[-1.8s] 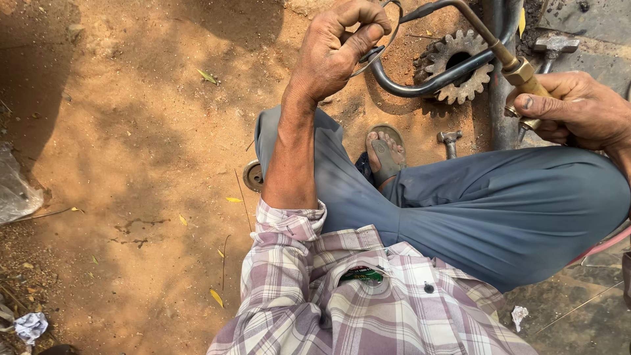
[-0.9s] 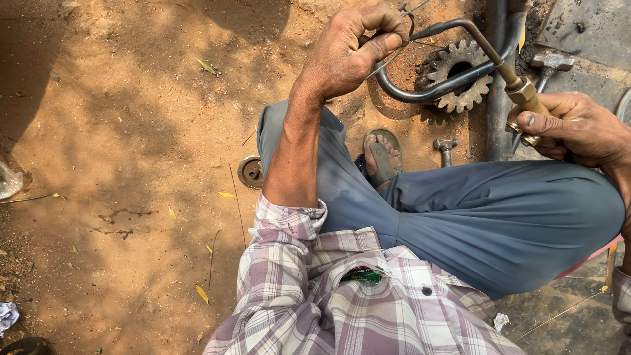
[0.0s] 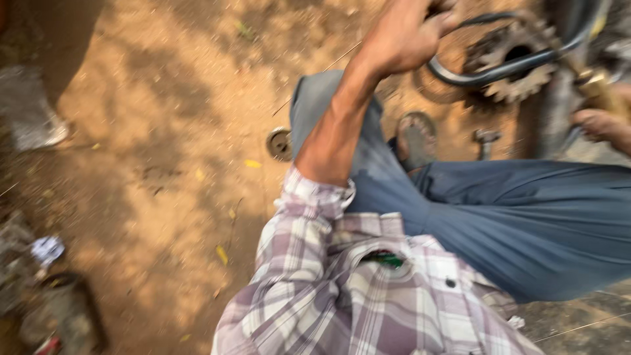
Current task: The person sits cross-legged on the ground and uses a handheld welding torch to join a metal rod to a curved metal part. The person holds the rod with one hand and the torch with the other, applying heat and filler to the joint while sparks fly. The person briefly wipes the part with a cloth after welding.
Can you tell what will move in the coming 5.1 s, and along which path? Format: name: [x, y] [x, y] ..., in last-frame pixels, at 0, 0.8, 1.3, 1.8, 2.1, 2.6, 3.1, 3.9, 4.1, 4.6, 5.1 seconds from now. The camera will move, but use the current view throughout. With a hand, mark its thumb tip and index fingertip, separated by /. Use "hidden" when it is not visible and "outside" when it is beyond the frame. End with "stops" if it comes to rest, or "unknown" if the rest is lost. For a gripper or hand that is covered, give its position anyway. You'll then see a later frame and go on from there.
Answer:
brass welding torch: [590, 81] [568, 77] [543, 75] [556, 79] [571, 83] [575, 88] [567, 87] [539, 68] [530, 63] [568, 74] [521, 90]
coiled loop of thin wire: outside outside outside [585, 46] outside outside outside [605, 107] [557, 124] [266, 90] [325, 113]
left hand: [452, 17]/[437, 22] [437, 27]/outside [418, 12]/outside [426, 5]/outside [442, 9]/outside outside/[454, 11] [449, 7]/[444, 22] [407, 30]/[403, 38] [380, 32]/[375, 42] [241, 70]/[235, 67] [366, 49]/[372, 41]
right hand: [542, 116]/[553, 111] [560, 122]/[563, 120] [537, 114]/[529, 97] [553, 123]/[560, 113] [558, 113]/[580, 106] [567, 128]/[573, 132] [557, 123]/[570, 114] [546, 102]/[551, 81] [555, 84]/[567, 82] [553, 106]/[563, 108] [510, 117]/[512, 119]

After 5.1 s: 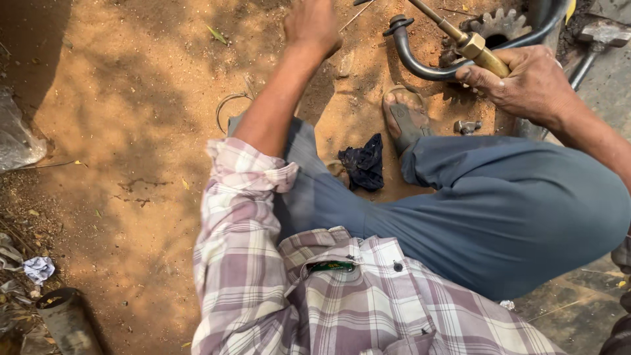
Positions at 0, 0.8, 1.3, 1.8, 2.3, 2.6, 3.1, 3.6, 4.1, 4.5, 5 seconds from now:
brass welding torch: [472, 45] [497, 35] [572, 88] outside outside outside outside outside outside outside [610, 143]
long copper-coloured filler rod: [353, 19] hidden hidden hidden hidden [271, 46] [256, 14] [260, 12] [264, 8] [260, 5] [230, 17]
left hand: [315, 24]/[322, 13] [329, 54]/[327, 47] outside [173, 127]/[174, 119] [238, 16]/[238, 5] [268, 3]/outside [257, 10]/outside [261, 8]/[262, 3] [267, 10]/[266, 4] [268, 11]/[265, 6] [242, 41]/[244, 18]
right hand: [462, 77]/[469, 79] [500, 78]/[517, 85] [554, 142]/[562, 150] [613, 177]/[608, 185] outside outside outside outside outside outside [573, 168]/[571, 163]

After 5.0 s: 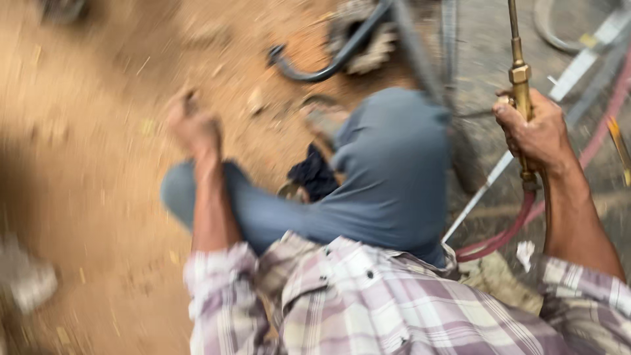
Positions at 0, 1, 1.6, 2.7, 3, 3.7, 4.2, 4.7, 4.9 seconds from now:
brass welding torch: [520, 74] [325, 82] [331, 75] [324, 70] [325, 69] [330, 71] [334, 73] [327, 72] [328, 68]
long copper-coloured filler rod: [178, 94] [162, 116] [186, 122] [190, 116] stops
left hand: [197, 108]/[193, 91] [215, 89]/[214, 94] [209, 96]/[209, 96] [219, 88]/[219, 88] stops
right hand: [500, 106]/[501, 103] [328, 101]/[349, 102] [336, 97]/[352, 93] [332, 91]/[351, 89] [328, 85]/[346, 85] [335, 87]/[353, 86] [340, 91]/[358, 88] [330, 87]/[348, 87] [331, 84]/[349, 85]

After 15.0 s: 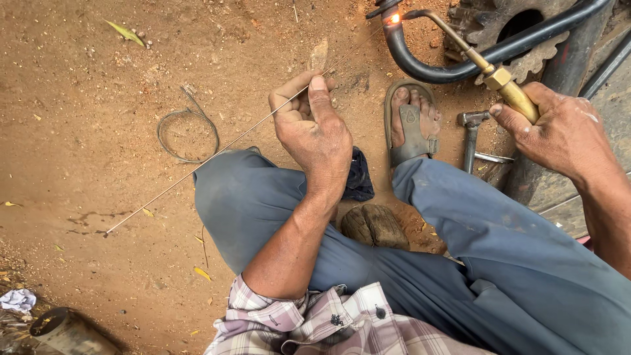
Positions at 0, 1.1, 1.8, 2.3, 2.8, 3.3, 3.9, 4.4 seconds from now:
brass welding torch: [498, 78] [499, 80] [487, 87] [485, 91] [487, 85] [499, 80] [490, 96] [492, 101]
long copper-coloured filler rod: [244, 134] [244, 134] [245, 140] [195, 160] [186, 89] [180, 84] [223, 82] [199, 65]
left hand: [318, 82]/[312, 76] [317, 82]/[310, 80] [319, 89]/[311, 82] [329, 91]/[321, 85] [309, 57]/[298, 50] [303, 47]/[289, 35] [309, 44]/[287, 32] [314, 39]/[292, 24]
right hand: [496, 113]/[520, 114] [491, 114]/[516, 115] [489, 122]/[512, 122] [488, 122]/[512, 115] [492, 119]/[514, 117] [501, 112]/[516, 112] [492, 122]/[513, 123] [491, 126]/[508, 125]

